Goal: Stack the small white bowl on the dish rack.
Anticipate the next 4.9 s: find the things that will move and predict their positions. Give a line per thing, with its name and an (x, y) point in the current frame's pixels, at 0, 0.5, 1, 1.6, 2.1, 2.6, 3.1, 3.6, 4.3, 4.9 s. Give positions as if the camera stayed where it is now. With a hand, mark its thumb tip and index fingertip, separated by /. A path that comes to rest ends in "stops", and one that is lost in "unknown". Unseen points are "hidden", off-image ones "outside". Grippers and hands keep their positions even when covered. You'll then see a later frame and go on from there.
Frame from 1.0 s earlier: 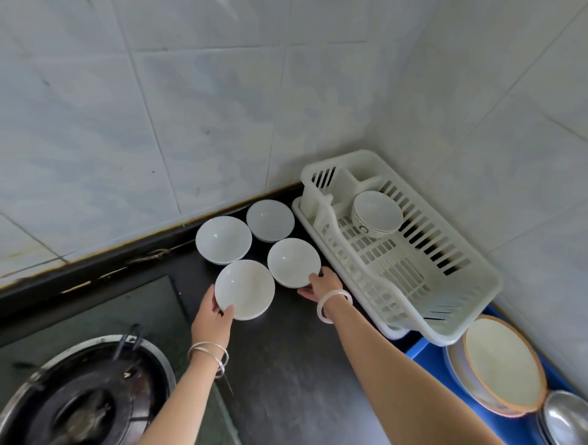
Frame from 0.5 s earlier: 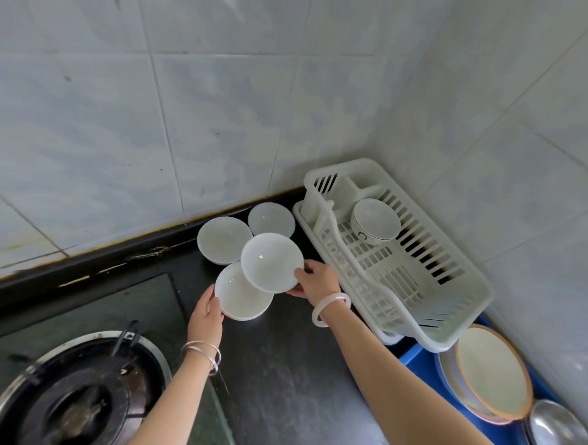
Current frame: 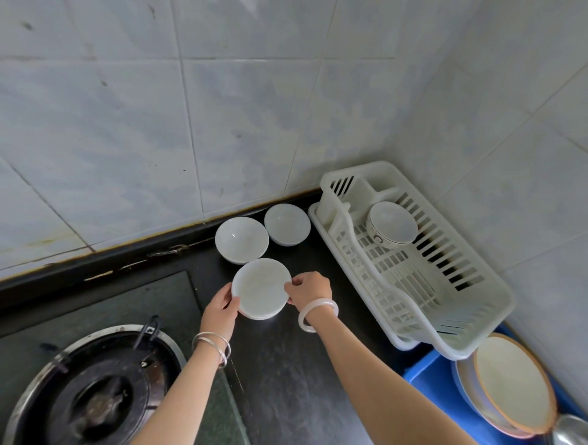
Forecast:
small white bowl: (262, 286) (262, 286) (325, 261) (433, 264) (433, 279) (433, 279) (439, 277) (443, 278) stops
small white bowl: (260, 295) (261, 295) (325, 272) (435, 272) (436, 285) stops
small white bowl: (287, 224) (287, 224) (287, 224) (287, 224) (287, 224) (287, 224) (287, 224) (287, 224) (288, 225) (254, 224)
left hand: (238, 298)/(235, 283) (237, 293)/(237, 280) (300, 258)/(305, 250) (416, 257)/(419, 249) (422, 274)/(418, 267) (420, 277)/(419, 262) (415, 262)/(420, 256) (289, 256)/(287, 243) (231, 257)/(215, 237) (220, 250)/(218, 240)
right hand: (289, 284)/(286, 291) (283, 286)/(282, 277) (352, 267)/(350, 255) (460, 260)/(458, 265) (459, 260)/(453, 279) (457, 272)/(457, 282) (464, 268)/(459, 258) (338, 254)/(331, 250) (301, 240)/(299, 239) (281, 234)/(273, 237)

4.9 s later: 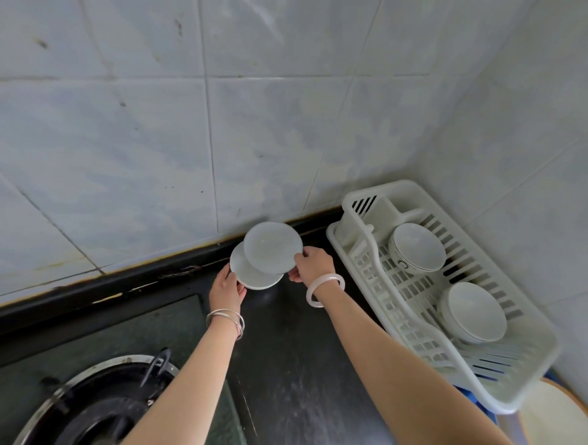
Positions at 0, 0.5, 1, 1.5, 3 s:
small white bowl: (273, 247) (260, 259) (267, 261) (393, 243) (427, 294)
small white bowl: (252, 271) (258, 273) (264, 274) (381, 255) (414, 301)
left hand: (236, 273)/(233, 262) (236, 262)/(232, 253) (241, 262)/(241, 249) (362, 234)/(362, 221) (398, 277)/(400, 272)
right hand: (300, 258)/(292, 261) (286, 263)/(281, 260) (287, 266)/(287, 256) (416, 254)/(411, 245) (435, 316)/(439, 315)

